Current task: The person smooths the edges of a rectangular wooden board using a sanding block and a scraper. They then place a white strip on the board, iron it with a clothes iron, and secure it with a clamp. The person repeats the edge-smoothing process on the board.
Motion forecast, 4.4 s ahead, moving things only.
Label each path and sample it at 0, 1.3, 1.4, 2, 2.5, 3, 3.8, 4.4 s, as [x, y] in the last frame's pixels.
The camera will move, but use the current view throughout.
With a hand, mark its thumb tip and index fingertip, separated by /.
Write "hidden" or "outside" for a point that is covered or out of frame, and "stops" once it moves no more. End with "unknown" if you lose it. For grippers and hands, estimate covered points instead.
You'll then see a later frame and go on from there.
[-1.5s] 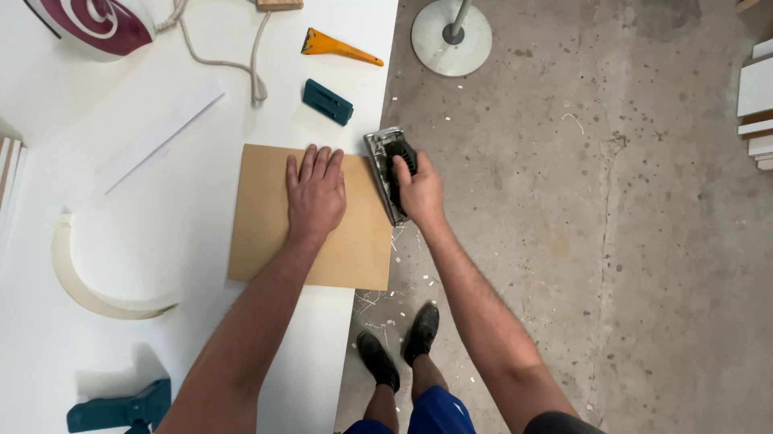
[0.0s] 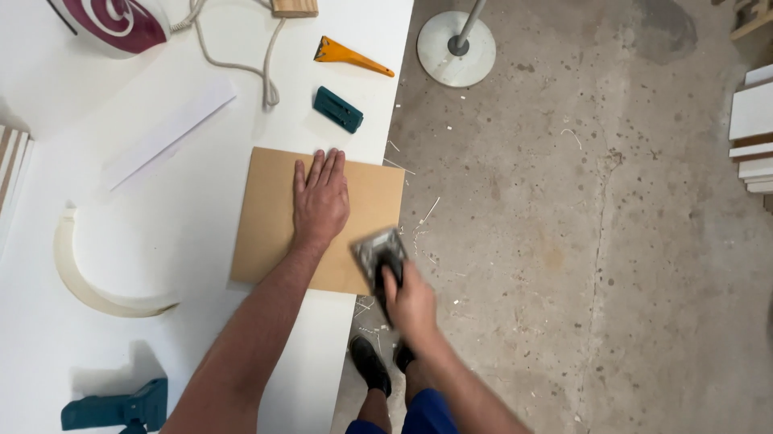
tan rectangular wooden board: [318, 221] [316, 218] [315, 226] [316, 222] [317, 219] [318, 221] [321, 250] [323, 253]
black sanding block: [384, 272] [400, 259] [406, 191] [406, 49] [383, 16] stops
left hand: [341, 178]/[341, 154] [334, 181]/[335, 153] [334, 183]/[336, 154] [335, 183]/[334, 153] [334, 183]/[335, 153] [335, 183]/[337, 154] [331, 320]/[309, 290] [358, 201]/[338, 176]
right hand: [386, 257]/[398, 256] [407, 240]/[406, 241] [412, 181]/[414, 185] [405, 36]/[414, 30] [374, 53]/[371, 31] [388, 364]/[374, 335] [383, 278]/[357, 262] [388, 242]/[387, 239]

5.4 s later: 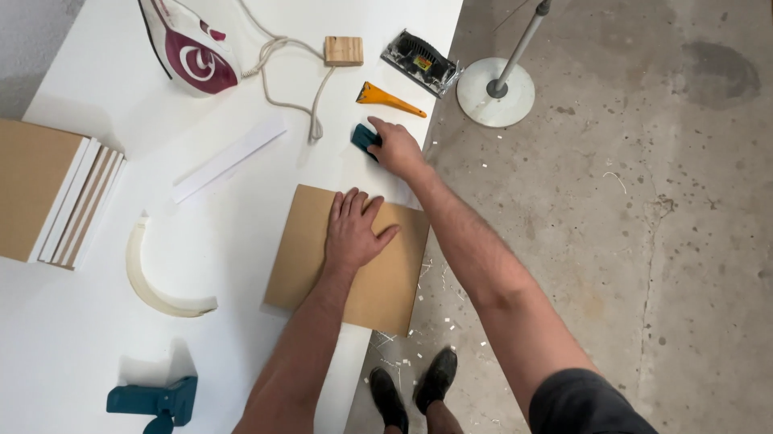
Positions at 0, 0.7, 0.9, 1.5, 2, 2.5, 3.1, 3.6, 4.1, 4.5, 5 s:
black sanding block: [420, 63] [420, 63] [420, 63] [420, 63] [420, 63] [420, 63] [420, 63] [444, 143] [413, 292] [405, 319] [415, 258]
small teal edge trimmer: [367, 141] [412, 338] [411, 338] [424, 257] [480, 187] [441, 219] [349, 156] stops
left hand: [397, 227]/[380, 199] [394, 226]/[376, 199] [394, 226]/[375, 198] [393, 226]/[376, 198] [392, 226]/[376, 198] [376, 215]/[376, 199] stops
right hand: [370, 148]/[375, 117] [411, 341]/[423, 314] [414, 331]/[422, 312] [429, 249]/[438, 238] [476, 175]/[489, 174] [437, 210]/[443, 198] [384, 83]/[389, 66] [457, 136]/[460, 133] [426, 283]/[429, 276] [417, 306]/[421, 302] [419, 252]/[428, 254]

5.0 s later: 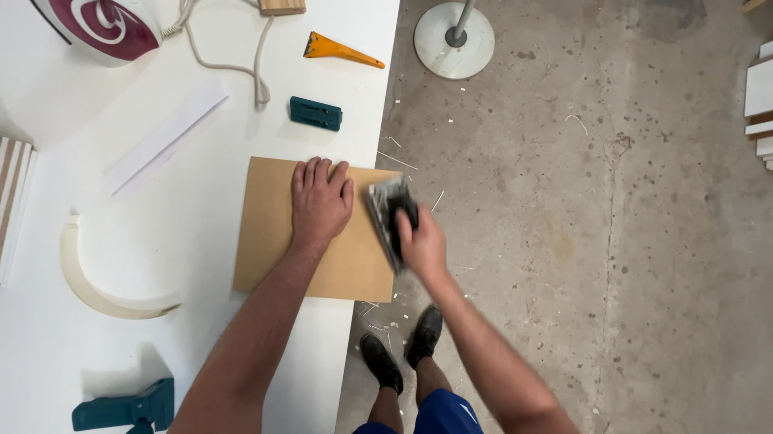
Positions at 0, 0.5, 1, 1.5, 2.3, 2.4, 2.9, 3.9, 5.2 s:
black sanding block: [394, 221] [402, 190] [398, 249] [387, 291] [345, 77] [333, 91] [340, 102] stops
orange scraper: [341, 51] [341, 51] [341, 51] [341, 51] [341, 51] [341, 51] [366, 35] [369, 336] [452, 205]
right hand: [398, 214]/[407, 215] [413, 188]/[414, 187] [406, 240]/[407, 234] [393, 269]/[398, 267] [344, 77]/[356, 65] [324, 83]/[336, 72] [366, 61]/[379, 55] [369, 332]/[362, 334] [453, 205]/[445, 203]

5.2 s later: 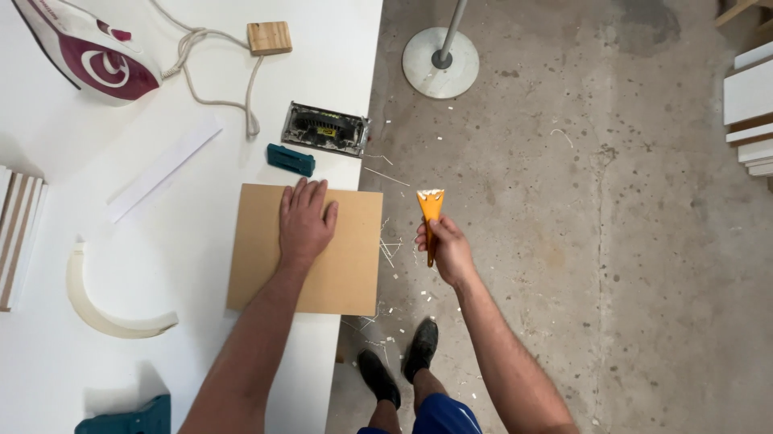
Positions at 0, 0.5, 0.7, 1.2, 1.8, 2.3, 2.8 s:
orange scraper: [431, 222] [470, 278] [484, 291] [483, 311] [364, 359] [368, 313] [405, 199]
left hand: [335, 203]/[326, 185] [468, 248]/[462, 244] [483, 233]/[457, 214] [449, 221]/[446, 233] [332, 220]/[310, 194] stops
right hand: [431, 221]/[424, 219] [467, 279]/[456, 281] [479, 289]/[468, 288] [477, 301]/[472, 307] [366, 342]/[363, 348] [370, 294]/[363, 294] [387, 185]/[395, 191]

